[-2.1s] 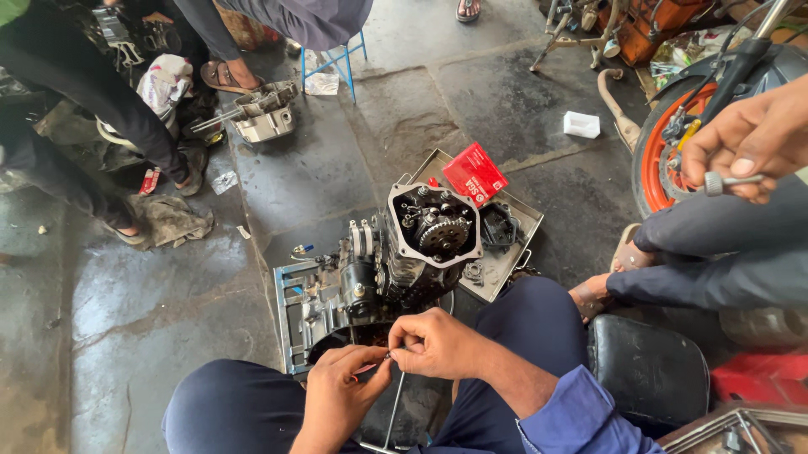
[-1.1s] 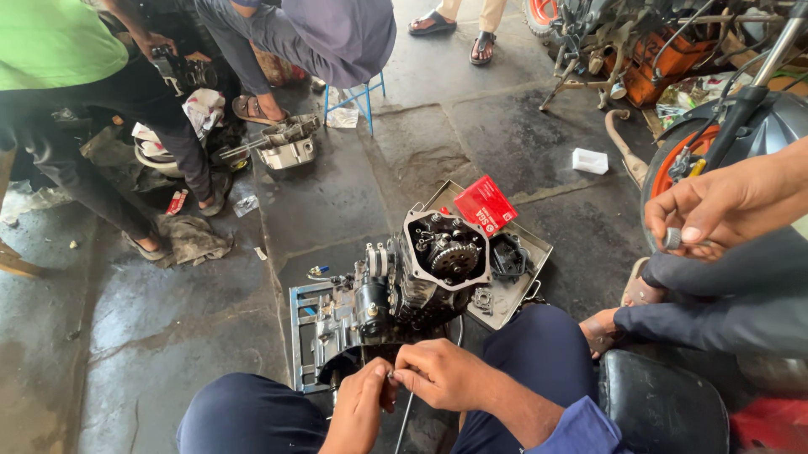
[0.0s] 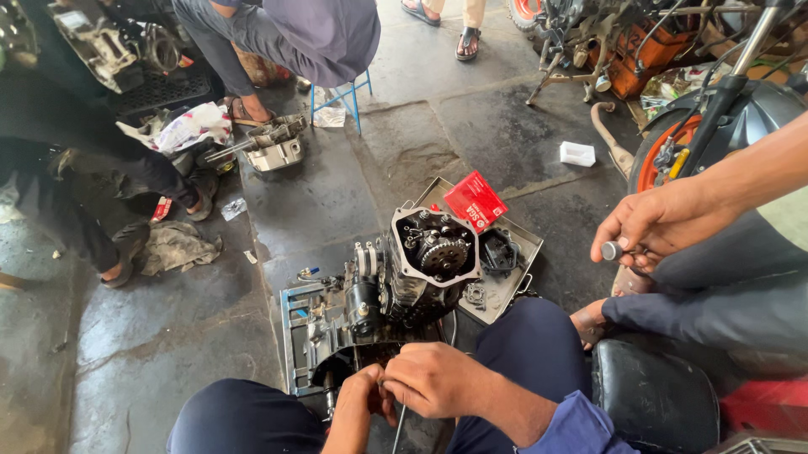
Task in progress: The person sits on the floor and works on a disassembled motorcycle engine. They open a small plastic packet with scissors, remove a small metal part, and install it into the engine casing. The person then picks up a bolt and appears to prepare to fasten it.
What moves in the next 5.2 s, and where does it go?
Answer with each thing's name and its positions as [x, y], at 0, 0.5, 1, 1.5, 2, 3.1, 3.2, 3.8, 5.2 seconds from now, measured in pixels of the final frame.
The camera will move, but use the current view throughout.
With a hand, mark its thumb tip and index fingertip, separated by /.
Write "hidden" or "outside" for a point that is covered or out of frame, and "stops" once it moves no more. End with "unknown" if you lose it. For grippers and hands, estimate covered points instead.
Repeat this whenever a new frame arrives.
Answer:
small metal adjuster screw with nut: hidden hidden hidden hidden hidden [387, 375] [386, 378] [385, 391] [381, 403]
left hand: [371, 367]/[383, 394] [380, 359]/[393, 391] [383, 357]/[392, 391] [381, 365]/[390, 382] [379, 351]/[391, 371] [390, 373]/[388, 366] [388, 381]/[387, 373] [389, 402]/[391, 382] [383, 412]/[378, 385]
right hand: [388, 389]/[395, 384] [386, 402]/[401, 397] [391, 388]/[399, 382] [393, 380]/[398, 375] [391, 379]/[398, 375] [395, 374]/[398, 382] [396, 378]/[397, 384] [396, 387]/[396, 391] [392, 399]/[394, 401]

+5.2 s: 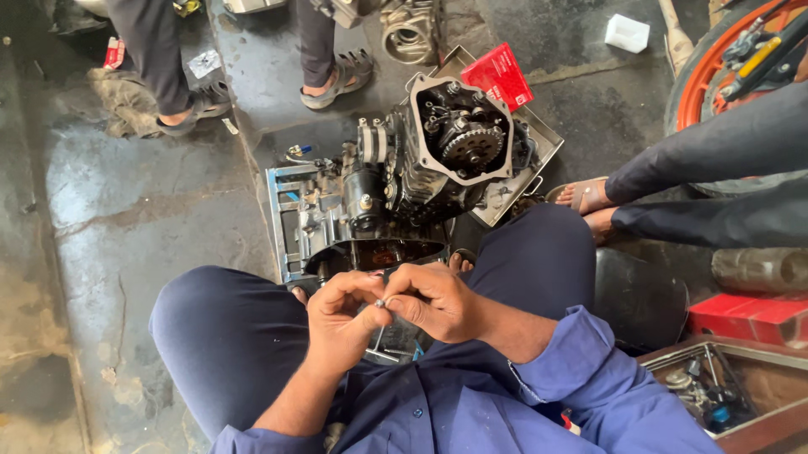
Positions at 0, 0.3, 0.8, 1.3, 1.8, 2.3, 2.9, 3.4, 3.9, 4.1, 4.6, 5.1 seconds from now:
small metal adjuster screw with nut: [380, 303] [383, 300] [384, 298] [380, 271] [437, 111] [433, 112] [433, 116] hidden hidden hidden hidden hidden
left hand: [380, 310]/[377, 283] [376, 303]/[374, 282] [378, 298]/[378, 289] [367, 265]/[367, 262] [417, 111]/[423, 108] [406, 114]/[420, 109] [400, 116]/[425, 111] [433, 120]/[420, 114] [421, 116]/[415, 110] [410, 117]/[419, 113] [412, 121]/[422, 116] [421, 126]/[425, 115]
right hand: [394, 302]/[395, 303] [396, 299]/[399, 300] [396, 299]/[400, 298] [404, 284]/[393, 284] [411, 299]/[411, 297] [421, 301]/[422, 298] [415, 300]/[417, 298] [416, 300]/[418, 298] [409, 296]/[408, 292] [403, 298]/[404, 293] [398, 303]/[397, 296] [399, 306]/[402, 300]

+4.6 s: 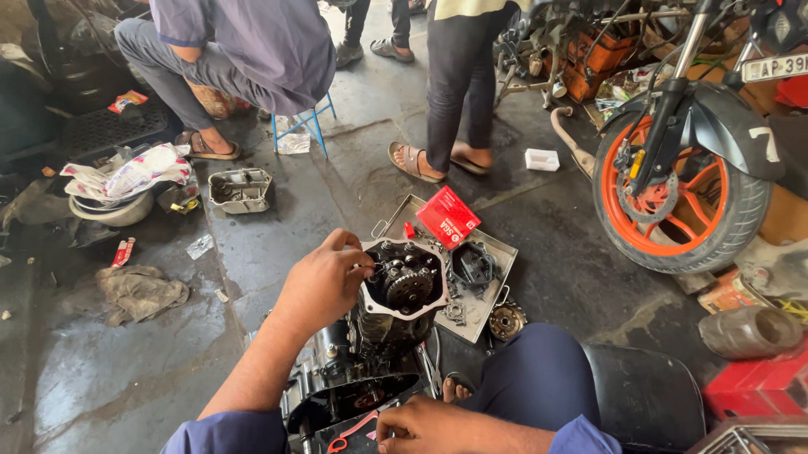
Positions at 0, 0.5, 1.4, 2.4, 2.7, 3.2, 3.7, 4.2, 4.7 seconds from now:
small metal adjuster screw with nut: hidden hidden hidden [371, 266] [380, 268] [376, 266] [378, 269] [362, 281] [397, 333]
left hand: [362, 274]/[369, 268] [372, 276]/[374, 266] [372, 272]/[381, 264] [365, 262]/[360, 254] [373, 272]/[366, 268] [369, 269]/[373, 261] [371, 273]/[368, 267] [358, 288]/[358, 274] [383, 351]/[385, 327]
right hand: [384, 449]/[385, 441] [386, 452]/[389, 444] [420, 446]/outside [396, 434]/outside [395, 433]/[384, 452] [394, 432]/[384, 451] [387, 444]/outside [388, 361]/[377, 366] [403, 343]/[406, 329]

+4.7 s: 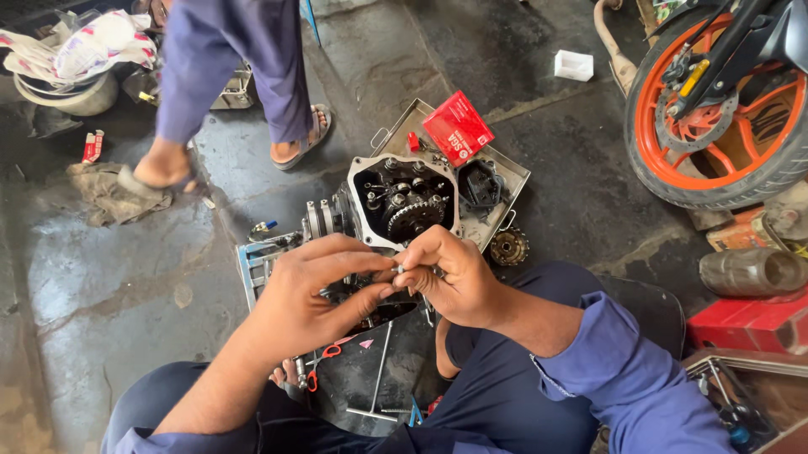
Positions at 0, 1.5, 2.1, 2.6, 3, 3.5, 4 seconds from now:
small metal adjuster screw with nut: [398, 269] [401, 257] [387, 251] [333, 223] [365, 175] [371, 186] hidden
left hand: [381, 290]/[385, 264] [392, 252]/[393, 285] [380, 238]/[379, 282] [323, 224]/[340, 254] [333, 194]/[345, 201] [316, 176]/[332, 186] [318, 187]/[333, 196]
right hand: [403, 278]/[408, 262] [406, 272]/[413, 263] [393, 269]/[404, 262] [347, 227]/[344, 215] [367, 177]/[377, 164] [375, 180]/[377, 163] [371, 183]/[367, 175]

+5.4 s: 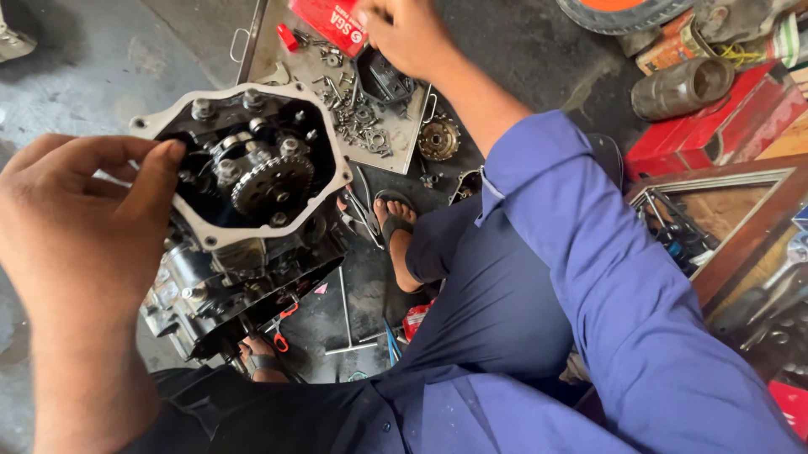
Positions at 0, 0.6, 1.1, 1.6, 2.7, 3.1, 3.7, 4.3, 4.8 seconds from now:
round-headed steel bolt: hidden hidden hidden [341, 16] [179, 130] [173, 147] [154, 148] hidden hidden
left hand: [169, 143]/[148, 153] [152, 222]/[137, 222] [167, 215]/[148, 210] [201, 155]/[188, 154] [153, 146]/[175, 131] [187, 153]/[171, 139] [183, 153]/[170, 133] stops
right hand: outside/[354, 23] [390, 119]/[388, 112] [388, 107]/[386, 108] [311, 16]/[305, 9] [198, 149]/[180, 125] [180, 155]/[157, 127] [161, 152]/[132, 148] [173, 162]/[156, 147] [158, 156]/[129, 150]

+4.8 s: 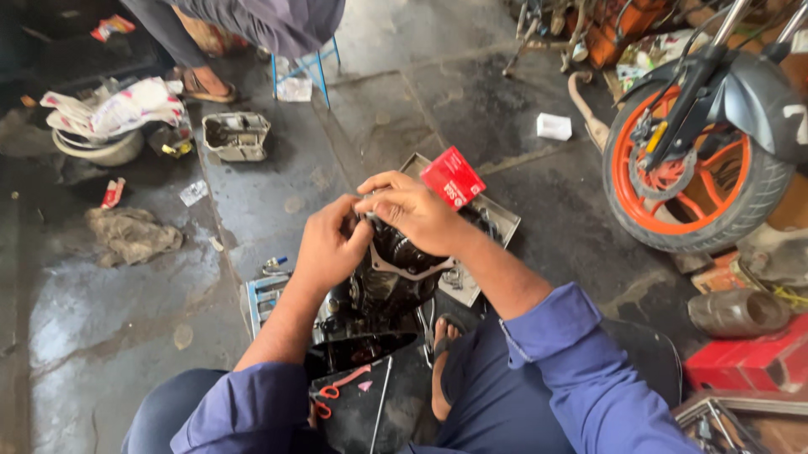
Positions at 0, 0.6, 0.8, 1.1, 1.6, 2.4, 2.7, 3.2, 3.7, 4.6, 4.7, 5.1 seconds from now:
round-headed steel bolt: hidden [382, 188] [378, 200] [376, 202] [377, 204] [366, 203] [367, 200] [376, 195] [375, 193] [380, 195] stops
left hand: [370, 217]/[367, 208] [368, 221]/[370, 209] [371, 222]/[372, 207] [370, 223]/[369, 207] [367, 220]/[364, 205] [370, 208]/[367, 199] [372, 208]/[366, 199] [389, 211]/[382, 196] [386, 205]/[376, 197] [385, 205]/[387, 198] [386, 209]/[382, 199] [390, 210]/[374, 204]
right hand: [368, 212]/[355, 205] [378, 193]/[369, 174] [375, 199]/[366, 181] [376, 206]/[366, 190] [378, 197]/[363, 183] [360, 196]/[359, 183] [364, 197]/[360, 186] [366, 181]/[364, 179] [366, 206]/[371, 180] [388, 176]/[378, 173] [391, 173]/[380, 174] [394, 170]/[382, 175]

